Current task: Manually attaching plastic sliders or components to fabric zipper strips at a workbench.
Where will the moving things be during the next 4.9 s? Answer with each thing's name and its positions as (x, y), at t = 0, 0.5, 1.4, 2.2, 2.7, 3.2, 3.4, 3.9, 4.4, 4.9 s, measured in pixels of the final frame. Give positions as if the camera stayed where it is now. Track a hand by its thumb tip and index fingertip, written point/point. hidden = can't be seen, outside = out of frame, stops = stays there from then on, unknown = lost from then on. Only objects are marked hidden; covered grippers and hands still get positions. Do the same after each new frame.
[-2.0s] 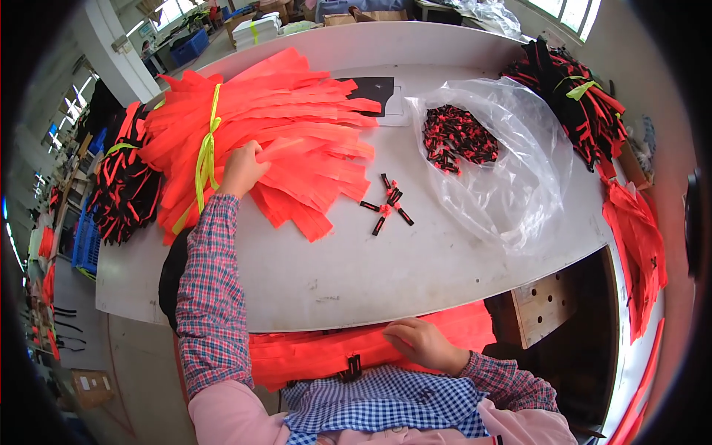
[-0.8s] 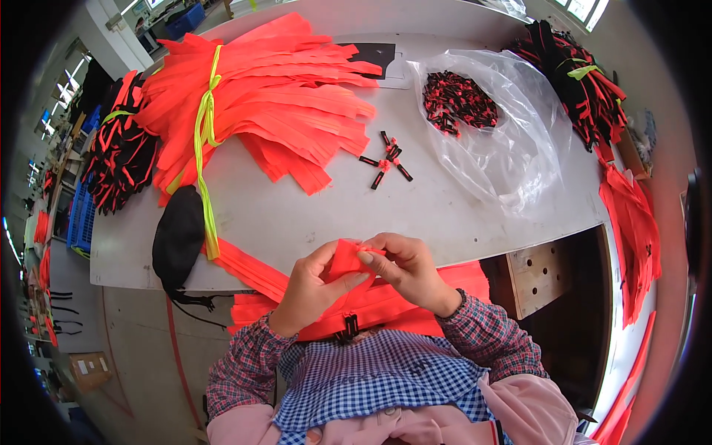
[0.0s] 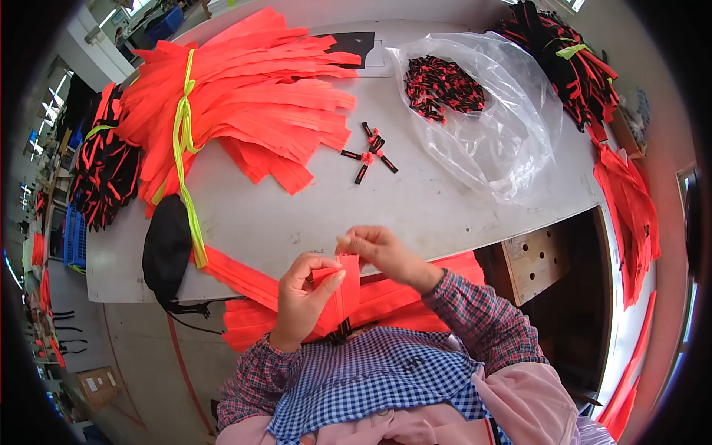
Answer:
orange slider with black pull tab: (387, 162) (381, 157) hidden (338, 289) (337, 298) (359, 282) (355, 294) (355, 295) (359, 296) (363, 302)
left hand: (343, 275)/(338, 265) (327, 270)/(325, 257) (342, 275)/(342, 260) (327, 266)/(331, 244) (336, 274)/(346, 254) (343, 294)/(345, 278) (345, 300)/(348, 284) (346, 299)/(351, 283) (355, 301)/(352, 287) (359, 290)/(355, 281)
right hand: (346, 244)/(341, 254) (379, 153)/(384, 151) (353, 278)/(349, 257) (352, 270)/(347, 272) (353, 271)/(354, 278) (353, 296)/(349, 281) (354, 305)/(351, 288) (355, 308)/(351, 290) (355, 310)/(361, 295) (363, 280)/(363, 280)

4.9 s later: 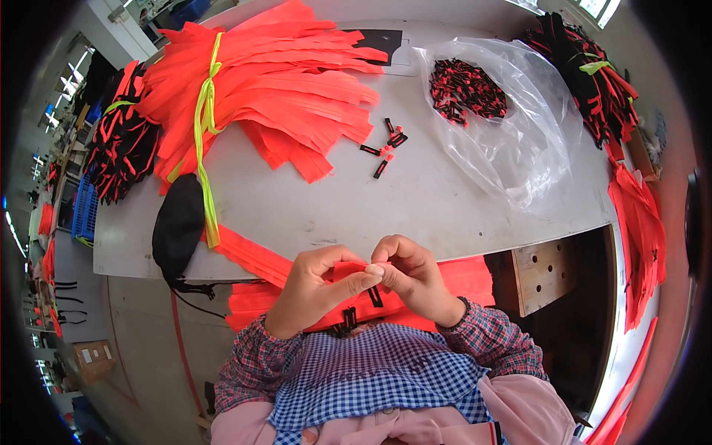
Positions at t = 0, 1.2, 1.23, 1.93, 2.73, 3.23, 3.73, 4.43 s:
neon orange zipper strip: (339, 306) (340, 269) (344, 271) (356, 284) (354, 282) (359, 283) (361, 285) (361, 292)
orange slider with black pull tab: (374, 293) (340, 297) (341, 298) (372, 306) stops
orange slider with black pull tab: (382, 167) (382, 167) (382, 167) (382, 167) (380, 171) (372, 200) (357, 251) (342, 261)
left hand: (371, 281)/(367, 272) (246, 219)/(244, 204) (267, 225)/(263, 205) (335, 257)/(337, 234) (314, 239)/(315, 223) (310, 236)/(310, 219) (327, 240)/(328, 223) (328, 250)/(331, 234)
right hand: (375, 270)/(375, 271) (449, 258)/(453, 244) (433, 254)/(435, 237) (343, 253)/(350, 252) (373, 164)/(379, 174) (387, 159)/(394, 157) (358, 226)/(354, 219) (345, 251)/(336, 232)

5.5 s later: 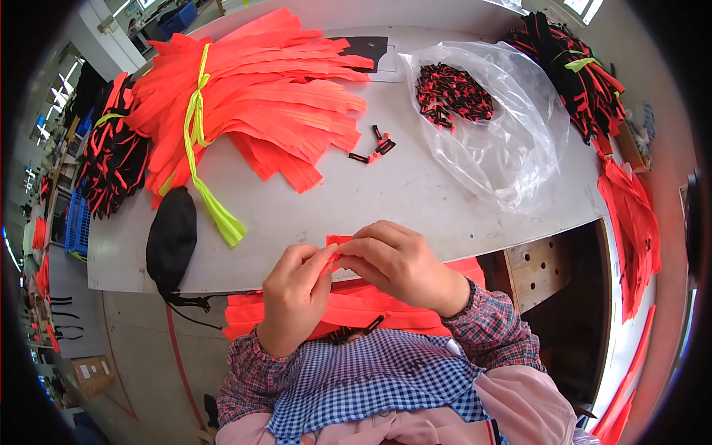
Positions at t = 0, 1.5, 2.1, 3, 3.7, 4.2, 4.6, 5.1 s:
neon orange zipper strip: (358, 306) (360, 309) (354, 312) (361, 314) (337, 322) (343, 313) (351, 313) (355, 316)
orange slider with black pull tab: hidden (325, 294) (353, 272) (351, 301) (350, 308) (351, 299) stops
left hand: (325, 264)/(331, 244) (324, 268)/(334, 249) (324, 279)/(329, 265) (340, 288)/(337, 276) (337, 300)/(344, 292) (339, 289)/(347, 285) (341, 287)/(348, 283) (342, 284)/(348, 283)
right hand: (346, 269)/(346, 252) (338, 266)/(338, 272) (335, 290)/(330, 270) (339, 296)/(348, 279) (340, 290)/(347, 301) (351, 288)/(351, 298) (352, 287)/(349, 296) (352, 285)/(348, 287)

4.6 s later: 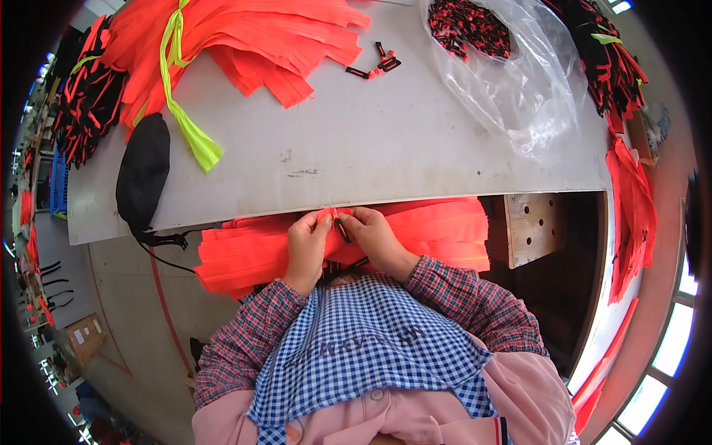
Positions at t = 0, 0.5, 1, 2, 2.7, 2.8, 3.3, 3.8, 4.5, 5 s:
neon orange zipper strip: (337, 247) (341, 250) (334, 245) (252, 236) (329, 232) stops
neon orange zipper strip: hidden hidden hidden hidden hidden hidden hidden (281, 2) (248, 134) (185, 116)
orange slider with black pull tab: (340, 228) (341, 231) (335, 227) (336, 280) (359, 247) stops
left hand: (328, 216)/(336, 212) (329, 213)/(336, 213) (316, 208)/(326, 202) (54, 203)/(66, 162) (178, 225)/(169, 216) (181, 187)/(176, 182) (262, 24)/(264, 17) (287, 7)/(289, 3) (349, 196)/(357, 177) (206, 170)/(191, 154)
right hand: (341, 217)/(337, 227) (341, 215)/(336, 217) (341, 220)/(333, 208) (319, 279)/(318, 262) (406, 225)/(404, 203) (400, 222)/(398, 201) (390, 217)/(392, 205) (384, 193)/(383, 181) (383, 178)/(378, 164) (370, 105)/(371, 81)

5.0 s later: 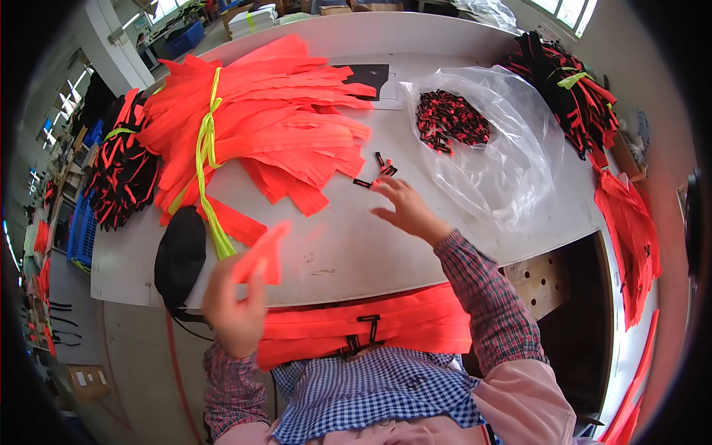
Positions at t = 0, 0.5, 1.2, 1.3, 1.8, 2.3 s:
neon orange zipper strip: (239, 228) (237, 244) (257, 267) (253, 265) (273, 260) (286, 260)
orange slider with black pull tab: (364, 184) (383, 215) stops
orange slider with black pull tab: (379, 160) (382, 182) stops
left hand: (256, 269)/(245, 256) (288, 276)/(282, 260) (350, 285)/(350, 275) (351, 285)/(352, 276) (344, 275)/(342, 269) (348, 275)/(346, 265)
right hand: (374, 212)/(374, 191) (388, 216)/(386, 207) (359, 283)/(366, 288) (359, 282)/(366, 290) (352, 280)/(357, 285) (366, 245)/(363, 259)

